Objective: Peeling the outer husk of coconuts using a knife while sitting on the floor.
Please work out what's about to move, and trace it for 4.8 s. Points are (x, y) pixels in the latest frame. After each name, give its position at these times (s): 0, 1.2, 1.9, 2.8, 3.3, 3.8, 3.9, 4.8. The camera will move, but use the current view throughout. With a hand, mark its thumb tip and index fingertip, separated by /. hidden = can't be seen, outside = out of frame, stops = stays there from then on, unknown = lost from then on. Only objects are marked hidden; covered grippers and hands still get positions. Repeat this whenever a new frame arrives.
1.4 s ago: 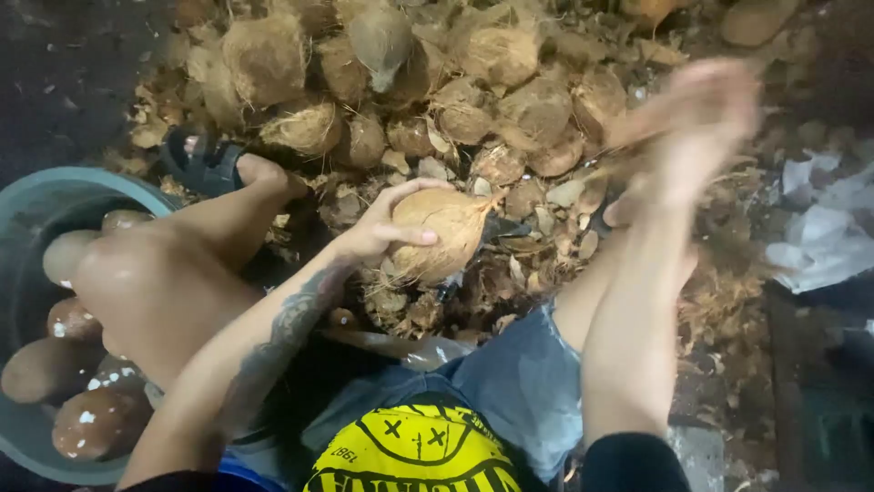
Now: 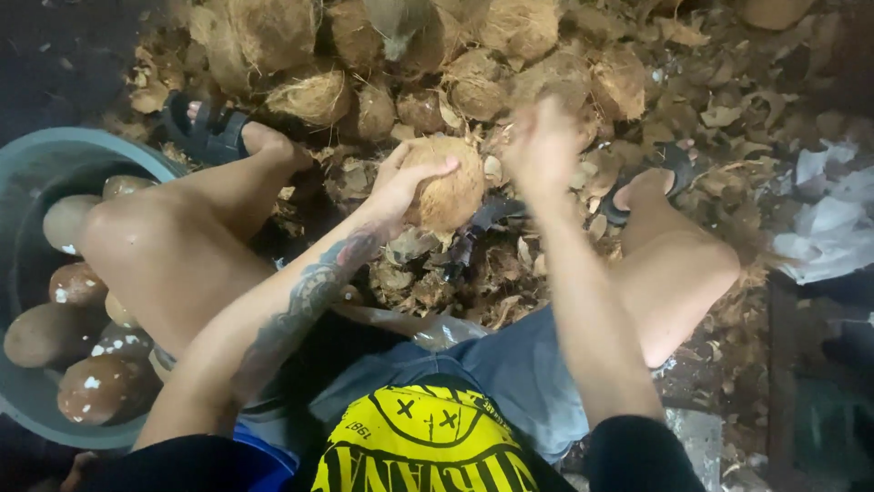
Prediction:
coconut with pointed tuft: (442, 183) (460, 200) (443, 196) (425, 142) (417, 214) (407, 204) (411, 205) (415, 205)
curved knife: (478, 225) (478, 225) (478, 225) (482, 221) (501, 244) (471, 239) (471, 238) (491, 217)
left hand: (452, 162)/(435, 148) (460, 245)/(468, 163) (453, 211)/(435, 153) (413, 116)/(416, 95) (423, 208)/(412, 183) (415, 224)/(394, 182) (419, 230)/(395, 186) (428, 240)/(404, 181)
right hand: (522, 121)/(527, 120) (510, 144)/(525, 129) (663, 212)/(670, 195) (440, 258)/(473, 242) (492, 257)/(493, 252) (465, 280)/(465, 279) (467, 280)/(466, 280) (480, 242)/(507, 221)

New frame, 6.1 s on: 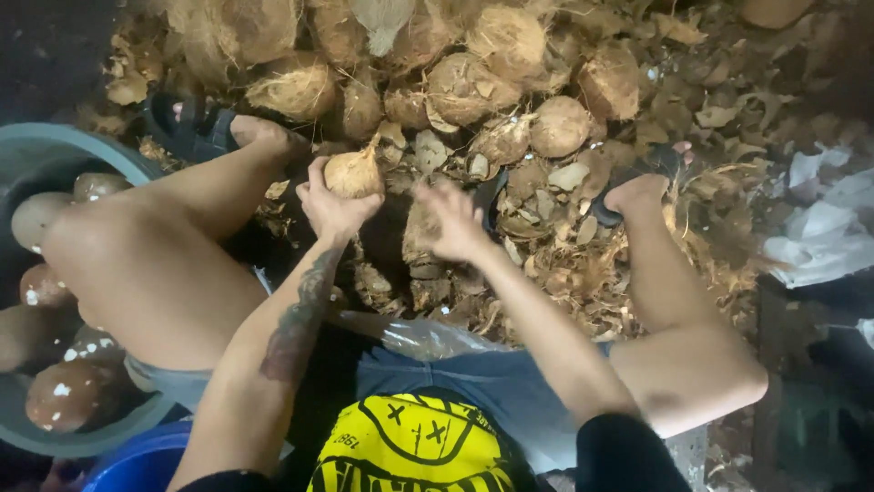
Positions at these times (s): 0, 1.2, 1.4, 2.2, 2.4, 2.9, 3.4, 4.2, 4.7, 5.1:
coconut with pointed tuft: (352, 176) (299, 137) (308, 143) (356, 139) (400, 172) (378, 140) (329, 104) (332, 121) (396, 193) (393, 217)
curved knife: (489, 202) (489, 202) (489, 202) (489, 202) (489, 202) (489, 202) (489, 202) (489, 202) (467, 201) (477, 223)
pale oval coconut: (507, 41) (443, 111) (429, 130) (438, 159) (428, 146) (440, 146) stops
rough fibrous coconut: (463, 89) (355, 101) (328, 98) (328, 98) (328, 98) (333, 137) (337, 164) (335, 189) hidden hidden
left hand: (378, 201)/(330, 161) (338, 155)/(264, 126) (344, 162)/(277, 133) (382, 174)/(334, 121) (414, 210)/(388, 148) (394, 178)/(359, 116) (350, 129)/(305, 80) (353, 153)/(307, 97) (410, 220)/(388, 171) (402, 247)/(390, 187)
right hand: (412, 247)/(413, 182) (366, 177)/(349, 140) (386, 88)/(411, 80) (419, 192)/(426, 153) (434, 170)/(430, 132) (410, 234)/(434, 186) (334, 205)/(362, 134) (359, 187)/(371, 152) (486, 223)/(503, 203) (485, 265)/(492, 242)

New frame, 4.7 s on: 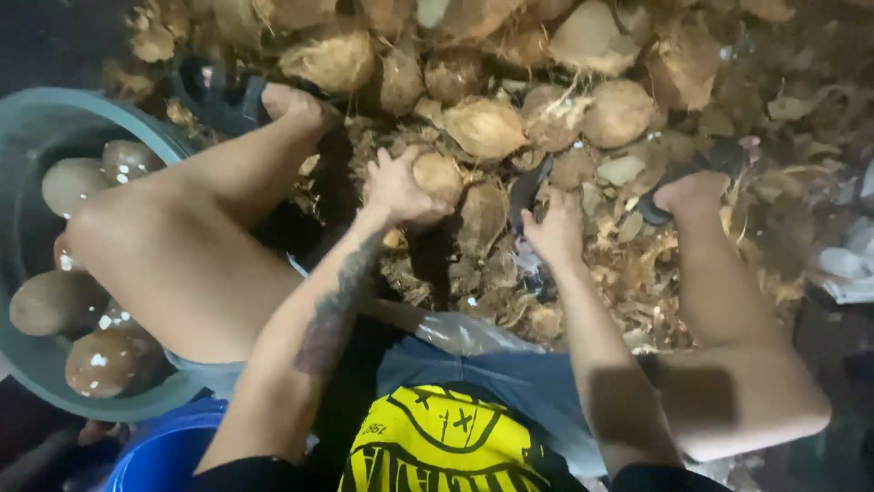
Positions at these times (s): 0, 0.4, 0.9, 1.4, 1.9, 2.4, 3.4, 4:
coconut with pointed tuft: (434, 180) (429, 206) (428, 198) stops
curved knife: (523, 212) (526, 226) (524, 236) (469, 266) (460, 275) (458, 289) (466, 276) (535, 275)
left hand: (448, 212)/(427, 155) (437, 238)/(428, 172) (432, 238)/(419, 165) (396, 176)/(397, 175) (396, 183)/(399, 178) (394, 183)/(402, 185) (406, 181)/(405, 185) (437, 190)/(415, 164)
right hand: (526, 215)/(545, 194) (518, 257)/(527, 232) (517, 254)/(524, 242) (476, 304)/(476, 295) (489, 296)/(485, 312) (464, 324)/(476, 309) (472, 307)/(471, 289) (505, 293)/(506, 288)

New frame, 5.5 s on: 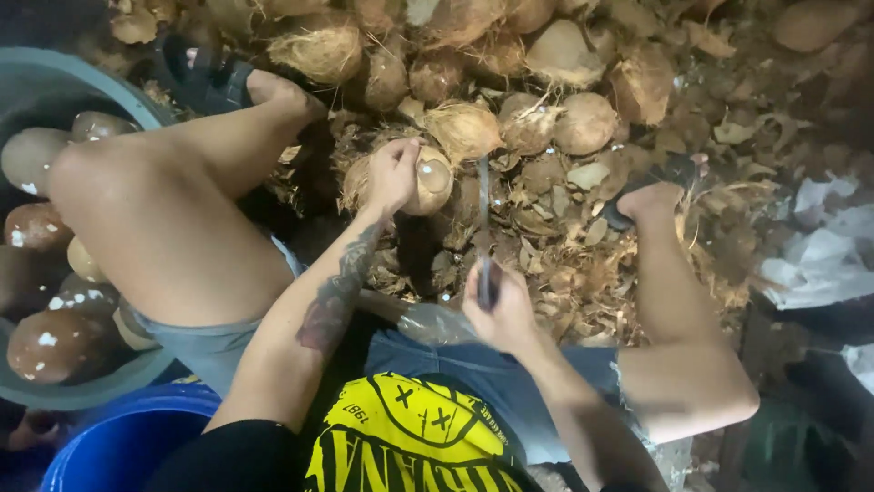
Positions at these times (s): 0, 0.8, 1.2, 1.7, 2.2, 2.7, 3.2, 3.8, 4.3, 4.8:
coconut with pointed tuft: (423, 180) (408, 187) (413, 190) (441, 184) (445, 185) (445, 184) (443, 187) (439, 187) stops
curved knife: (483, 239) (450, 239) (498, 238) (533, 246) (489, 245) (504, 239) (506, 251) (560, 265) (513, 257) (484, 250)
left hand: (414, 140)/(426, 142) (392, 151)/(405, 150) (413, 164)/(401, 155) (433, 154)/(437, 144) (448, 159)/(441, 142) (439, 156)/(437, 145) (434, 159)/(432, 147) (431, 158)/(429, 145) (426, 158)/(427, 148) (435, 163)/(430, 146)
right hand: (466, 296)/(470, 296) (450, 287)/(450, 290) (470, 278)/(474, 271) (485, 296)/(488, 296) (475, 297)/(475, 299) (483, 283)/(485, 289) (489, 282)/(487, 291) (489, 297)/(498, 305) (486, 292)/(489, 296) (464, 286)/(466, 285)

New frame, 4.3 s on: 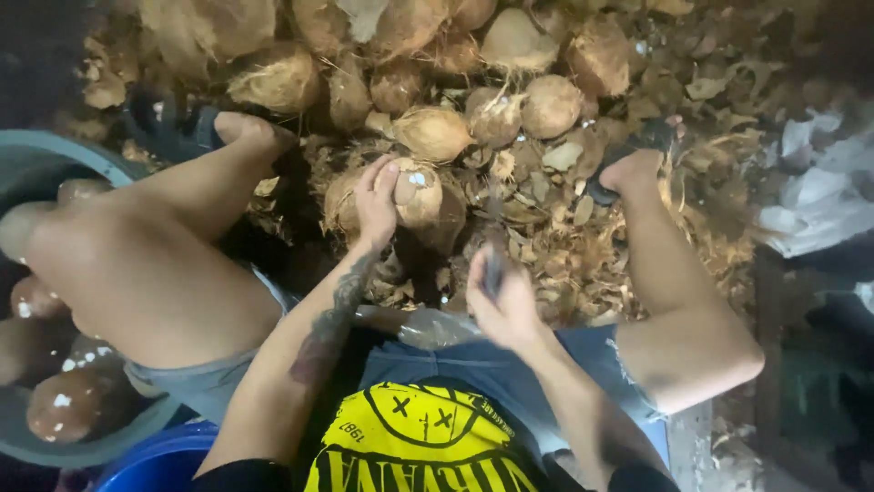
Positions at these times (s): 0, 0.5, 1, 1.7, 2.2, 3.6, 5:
curved knife: (493, 246) (465, 244) (461, 252) (484, 282) (446, 243) (478, 274) (436, 245)
left hand: (395, 164)/(396, 153) (405, 167)/(399, 151) (406, 167)/(399, 152) (409, 169)/(393, 150) (416, 166)/(400, 148) (400, 169)/(393, 154) (405, 175)/(396, 164)
right hand: (473, 285)/(476, 288) (452, 283)/(453, 281) (450, 280)/(453, 280) (451, 278)/(452, 279) (436, 285)/(439, 276) (457, 281)/(458, 285) (448, 292)/(451, 290)

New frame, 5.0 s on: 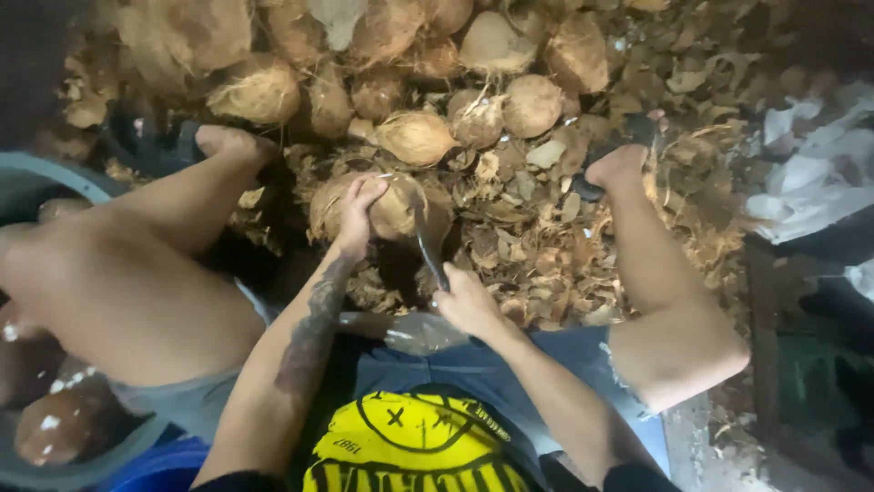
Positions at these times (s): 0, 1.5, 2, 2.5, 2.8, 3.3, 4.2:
curved knife: (429, 249) (444, 250) (432, 245) (446, 234) (581, 237) (432, 251) (450, 248)
left hand: (395, 179)/(387, 168) (389, 179)/(395, 171) (378, 177)/(387, 175) (371, 179)/(385, 185) (374, 177)/(381, 163) (382, 183)/(391, 167) (403, 172)/(409, 166)
right hand: (442, 295)/(445, 293) (446, 290)/(446, 288) (436, 290)/(437, 287) (431, 273)/(435, 267) (463, 292)/(479, 296) (439, 289)/(444, 292) (450, 291)/(450, 292)

